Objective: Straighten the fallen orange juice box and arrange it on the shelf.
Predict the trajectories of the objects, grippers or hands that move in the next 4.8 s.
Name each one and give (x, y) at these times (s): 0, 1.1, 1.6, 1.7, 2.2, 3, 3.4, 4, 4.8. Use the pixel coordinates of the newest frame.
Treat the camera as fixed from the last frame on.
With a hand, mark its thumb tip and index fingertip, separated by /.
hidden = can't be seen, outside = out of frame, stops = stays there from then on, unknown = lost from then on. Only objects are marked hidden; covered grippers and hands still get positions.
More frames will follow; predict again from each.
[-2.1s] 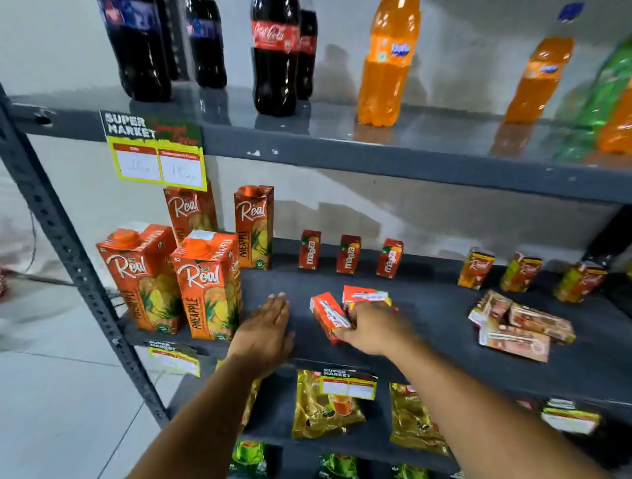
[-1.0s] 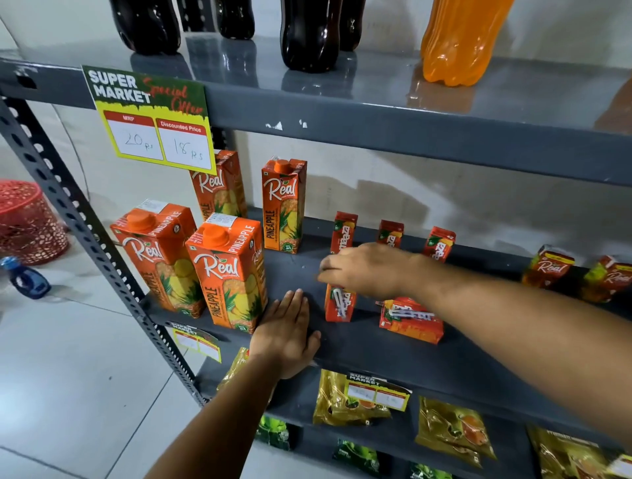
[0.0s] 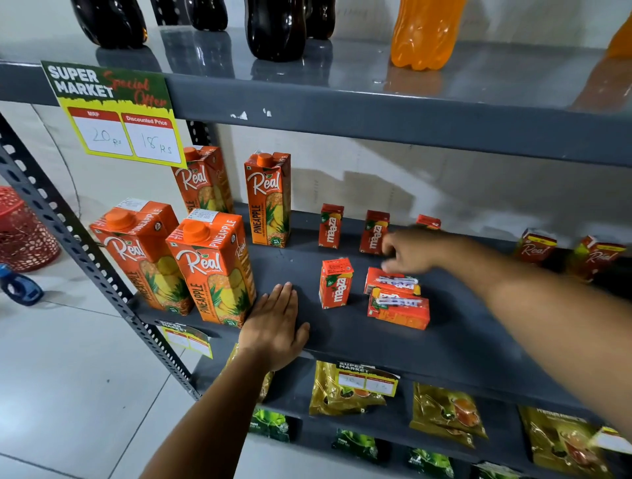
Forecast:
small orange Maaza juice box: (399, 309) (425, 293) (413, 298) (410, 299) (400, 301) stops
small orange Maaza juice box: (392, 283) (392, 283) (392, 283) (392, 283) (392, 283) (429, 280) (449, 296) (449, 291) (453, 291)
left hand: (307, 320)/(292, 284) (306, 319)/(293, 285) (307, 320)/(292, 286) (306, 320)/(292, 286) (307, 321)/(292, 286) (298, 318)/(282, 283) (306, 320)/(292, 285) (307, 319)/(292, 285) (497, 381)/(487, 341)
right hand: (385, 279)/(391, 267) (394, 301)/(425, 297) (394, 284)/(425, 275) (401, 296)/(418, 282) (438, 279)/(402, 242) (441, 292)/(426, 249) (454, 289)/(425, 269) (442, 277)/(463, 271) (598, 334)/(588, 307)

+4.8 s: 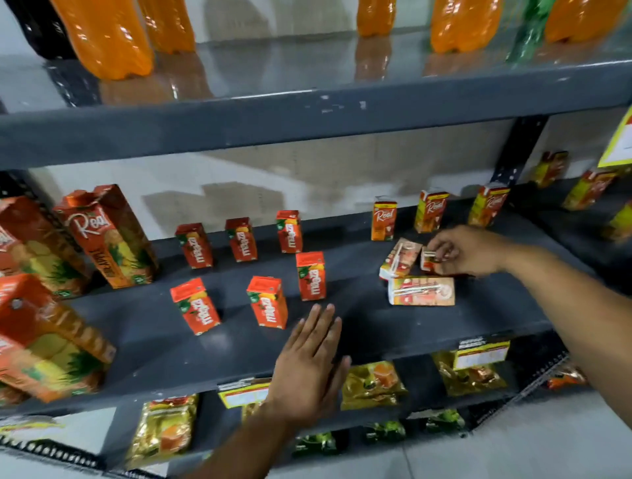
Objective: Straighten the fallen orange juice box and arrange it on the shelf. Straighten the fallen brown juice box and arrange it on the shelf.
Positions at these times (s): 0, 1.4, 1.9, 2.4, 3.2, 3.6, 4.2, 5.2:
small brown Real juice box: (436, 261) (569, 248) (588, 247) (576, 246) (577, 241) stops
small brown Real juice box: (421, 291) (421, 291) (421, 291) (421, 291) (486, 251) (511, 253) (500, 254) (502, 253)
small brown Real juice box: (400, 259) (400, 259) (400, 259) (400, 259) (400, 259) (400, 259) (400, 259) (391, 272)
left hand: (349, 349)/(340, 314) (380, 319)/(357, 290) stops
right hand: (434, 275)/(425, 254) (551, 246)/(503, 247) (518, 228)/(554, 239) (492, 228)/(513, 210) (438, 269)/(465, 256) (477, 253)/(463, 230) (450, 239)/(463, 238) (408, 275)/(375, 257)

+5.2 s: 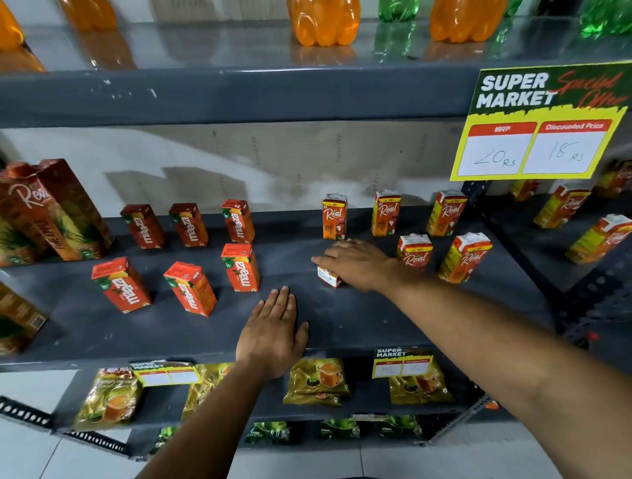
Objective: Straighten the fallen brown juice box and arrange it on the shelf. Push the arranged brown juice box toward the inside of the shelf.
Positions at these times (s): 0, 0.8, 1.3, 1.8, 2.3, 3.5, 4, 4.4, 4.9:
small brown Real juice box: (465, 258) (465, 258) (465, 258) (465, 258) (462, 259) (465, 301) (465, 308) (462, 307) (469, 306)
small brown Real juice box: (414, 253) (414, 253) (414, 253) (414, 253) (414, 253) (444, 302) (443, 309) (441, 308) (437, 308)
small brown Real juice box: (332, 273) (341, 267) (346, 267) (344, 266) (354, 263) (404, 302) (405, 309) stops
left hand: (305, 320)/(291, 288) (309, 322)/(294, 291) (306, 320)/(290, 290) (305, 320)/(290, 289) (340, 244)/(350, 248) (409, 286)/(391, 283) (405, 296)/(397, 288) (409, 294)/(394, 286) (365, 329)/(342, 305)
right hand: (348, 277)/(317, 255) (335, 261)/(342, 229) (338, 264)/(338, 237) (343, 224)/(367, 211) (474, 223)/(459, 236) (476, 271)/(457, 278) (484, 278)/(464, 285) (489, 278)/(464, 283) (526, 341)/(494, 326)

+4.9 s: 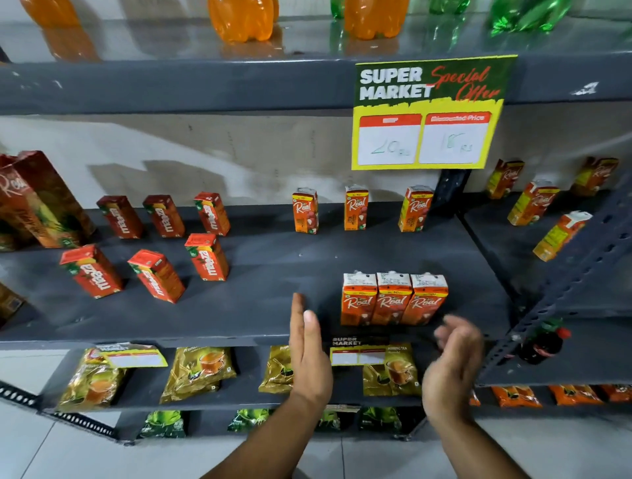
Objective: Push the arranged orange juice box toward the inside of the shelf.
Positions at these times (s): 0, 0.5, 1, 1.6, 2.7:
small orange Maaza juice box: (92, 272) (92, 272) (101, 270) (134, 272) (95, 304)
small orange Maaza juice box: (156, 276) (156, 276) (156, 276) (152, 275) (117, 304)
small orange Maaza juice box: (207, 257) (207, 257) (209, 262) (178, 279) (147, 303)
left hand: (308, 315)/(297, 293) (25, 295)/(14, 294) (88, 241)/(92, 257) (123, 243)/(134, 256) (64, 273)/(95, 293)
right hand: (461, 329)/(438, 316) (226, 271)/(231, 271) (210, 237)/(204, 247) (181, 255)/(175, 264) (150, 276)/(143, 295)

